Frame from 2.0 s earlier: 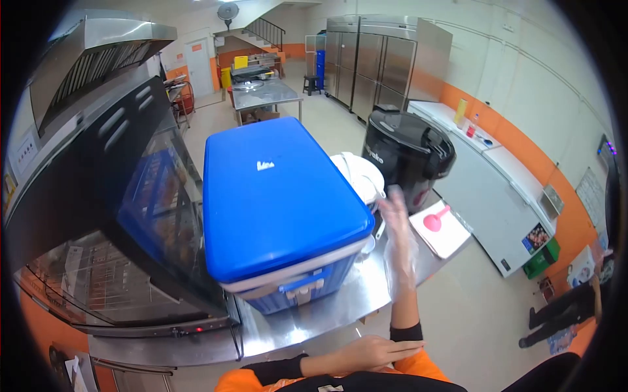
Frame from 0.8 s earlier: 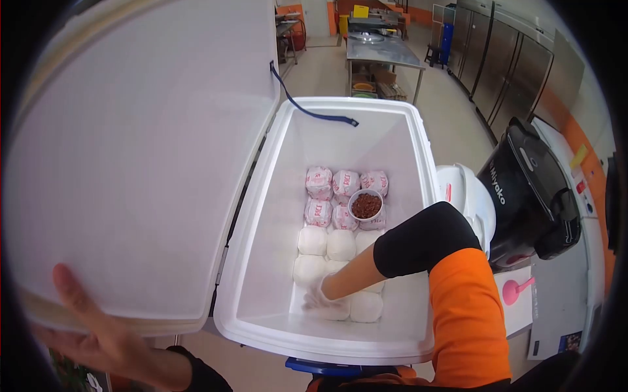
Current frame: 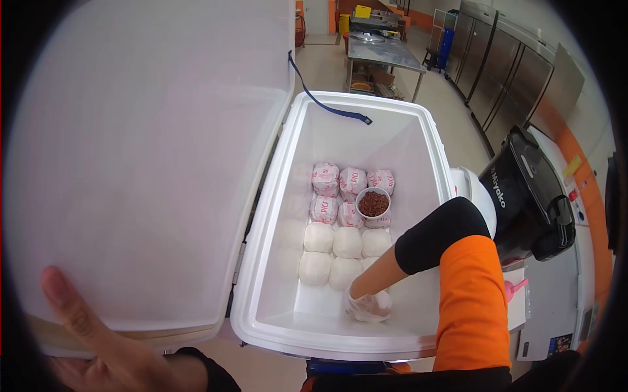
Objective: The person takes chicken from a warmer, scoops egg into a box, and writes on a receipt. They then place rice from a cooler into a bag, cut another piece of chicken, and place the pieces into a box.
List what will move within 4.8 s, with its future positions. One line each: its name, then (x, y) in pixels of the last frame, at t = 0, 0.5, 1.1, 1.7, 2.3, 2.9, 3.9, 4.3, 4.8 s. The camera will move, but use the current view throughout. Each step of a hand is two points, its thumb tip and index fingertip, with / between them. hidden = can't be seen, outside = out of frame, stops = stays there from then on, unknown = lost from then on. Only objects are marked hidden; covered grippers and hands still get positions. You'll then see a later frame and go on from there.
blue cooler lid: (147, 171) (122, 168) (131, 130) (384, 233) (354, 270) stops
white wrapped rice ball: (361, 307) (367, 306) (339, 291) outside outside outside (91, 372) hidden hidden
white wrapped rice ball: (379, 306) (387, 304) (361, 280) (467, 378) outside outside (86, 338) stops
right hand: (355, 313)/(341, 303) (350, 317)/(342, 307) (346, 294)/(343, 289) (455, 368)/(435, 359) outside outside (104, 350)/(105, 346) outside (361, 361)/(365, 359)

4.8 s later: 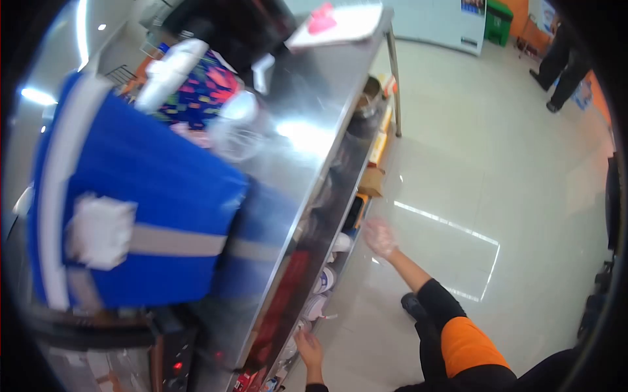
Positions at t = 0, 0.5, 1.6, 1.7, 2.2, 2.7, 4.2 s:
orange and navy takeaway box: hidden (306, 162) (348, 255) (386, 273) outside hidden hidden
red and white takeaway box: hidden (294, 270) (285, 293) (294, 294) outside hidden hidden
left hand: (311, 337)/(305, 328) (310, 266)/(299, 266) (263, 302)/(255, 303) (285, 315)/(281, 317) outside unknown
right hand: (366, 231)/(364, 224) (299, 195)/(293, 183) (385, 271)/(378, 266) (419, 285)/(414, 281) outside unknown

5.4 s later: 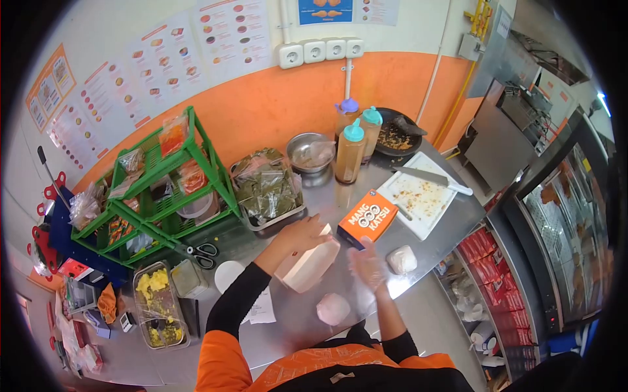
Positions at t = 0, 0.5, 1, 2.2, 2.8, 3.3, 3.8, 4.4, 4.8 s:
white wrapped rice ball: (333, 309) (333, 309) (333, 309) (333, 309) (332, 309) (329, 304) (309, 269) (297, 272) (287, 274)
white wrapped rice ball: (401, 260) (401, 260) (401, 260) (401, 260) (399, 265) (386, 214) (363, 234) hidden hidden
orange and navy takeaway box: (368, 219) (369, 218) (374, 217) (367, 202) (366, 213) stops
red and white takeaway box: (308, 259) (311, 256) (311, 256) (311, 256) (311, 256) (311, 256) (311, 256) (300, 258) (295, 259)
left hand: (332, 238)/(318, 215) (387, 225)/(380, 193) (390, 210)/(375, 184) (362, 174)/(360, 182) (381, 275)/(358, 269) (349, 302)/(318, 308) (325, 267)/(299, 264) (309, 268)/(291, 256) (314, 286)/(297, 265)
right hand: (352, 252)/(361, 241) (393, 219)/(392, 209) (392, 217)/(393, 208) (379, 225)/(378, 222) (394, 273)/(401, 248) (385, 218)/(381, 204) (350, 239)/(358, 227) (324, 231)/(325, 222) (276, 203)/(275, 202)

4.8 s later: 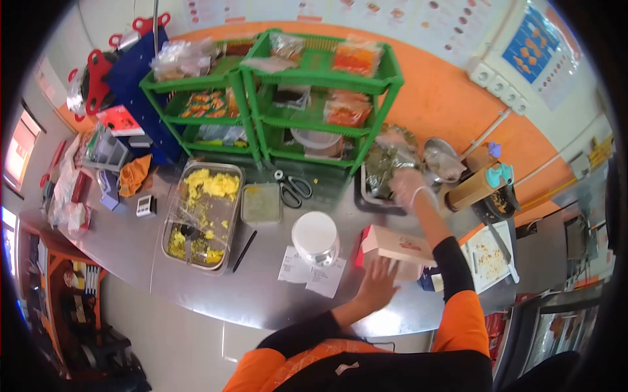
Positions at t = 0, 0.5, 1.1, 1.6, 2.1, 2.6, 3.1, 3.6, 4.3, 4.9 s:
green leaf packet: (392, 182) (413, 178) (406, 283) hidden hidden hidden hidden hidden hidden hidden
small red sauce packet: (238, 47) (238, 47) (238, 47) (238, 47) (238, 47) (238, 47) (226, 40) (377, 305) hidden hidden
left hand: (399, 288)/(397, 261) (320, 328)/(321, 317) (347, 315)/(349, 302) (333, 332)/(334, 321) (295, 324)/(294, 333) (257, 312)/(265, 322) (254, 311)/(264, 321) (273, 312)/(277, 319) (256, 339)/(259, 330) (166, 221)/(167, 218)
right hand: (399, 188)/(397, 186) (412, 168)/(413, 166) (423, 271)/(420, 270) (385, 255)/(386, 245) (328, 248)/(323, 240) (221, 44)/(223, 37) (219, 39)/(226, 36) (385, 303)/(385, 302) (392, 266)/(393, 257) (184, 256)/(188, 254)

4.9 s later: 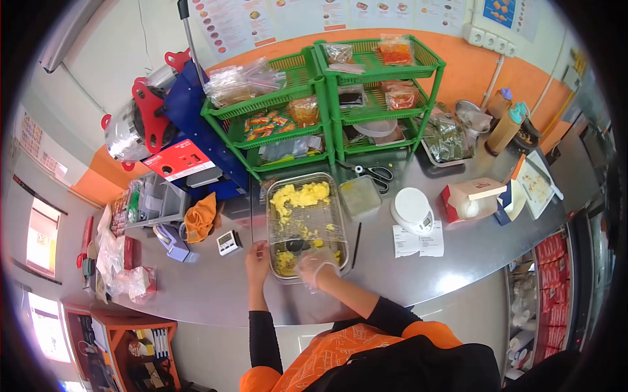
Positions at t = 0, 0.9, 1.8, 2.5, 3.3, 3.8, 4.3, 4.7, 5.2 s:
black serving spoon: (295, 247) (291, 242) (284, 253) (289, 257) (475, 224) (467, 205) (459, 232) (333, 238) hidden
scoop of scrambled egg: (286, 261) (286, 261) (286, 261) (289, 261) (475, 220) (461, 205) (458, 209) stops
left hand: (266, 246)/(264, 243) (268, 243)/(266, 243) (270, 239)/(270, 243) (267, 239)/(269, 243) (242, 273)/(241, 269) (250, 281)/(248, 276) (239, 279)/(235, 271) (338, 273)/(337, 263) unknown
right hand: (304, 269)/(305, 267) (296, 245)/(296, 229) (296, 262)/(291, 242) (280, 259)/(297, 262) (485, 220)/(471, 232) (460, 219)/(473, 208) (459, 250)/(454, 245) (343, 257)/(337, 258) unknown

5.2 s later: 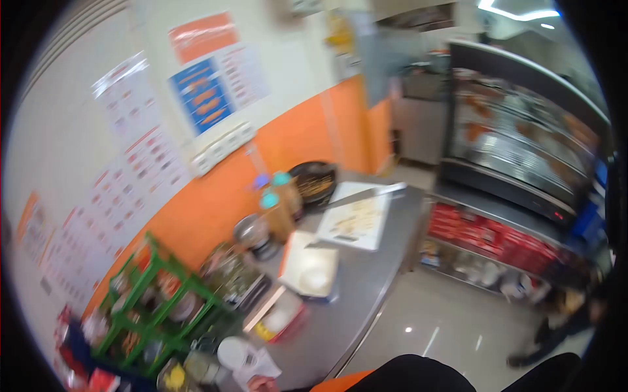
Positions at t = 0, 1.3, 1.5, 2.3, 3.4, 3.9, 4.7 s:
warmer's sliding glass door: (486, 122) (486, 122) (460, 144) (458, 121) (528, 113) stops

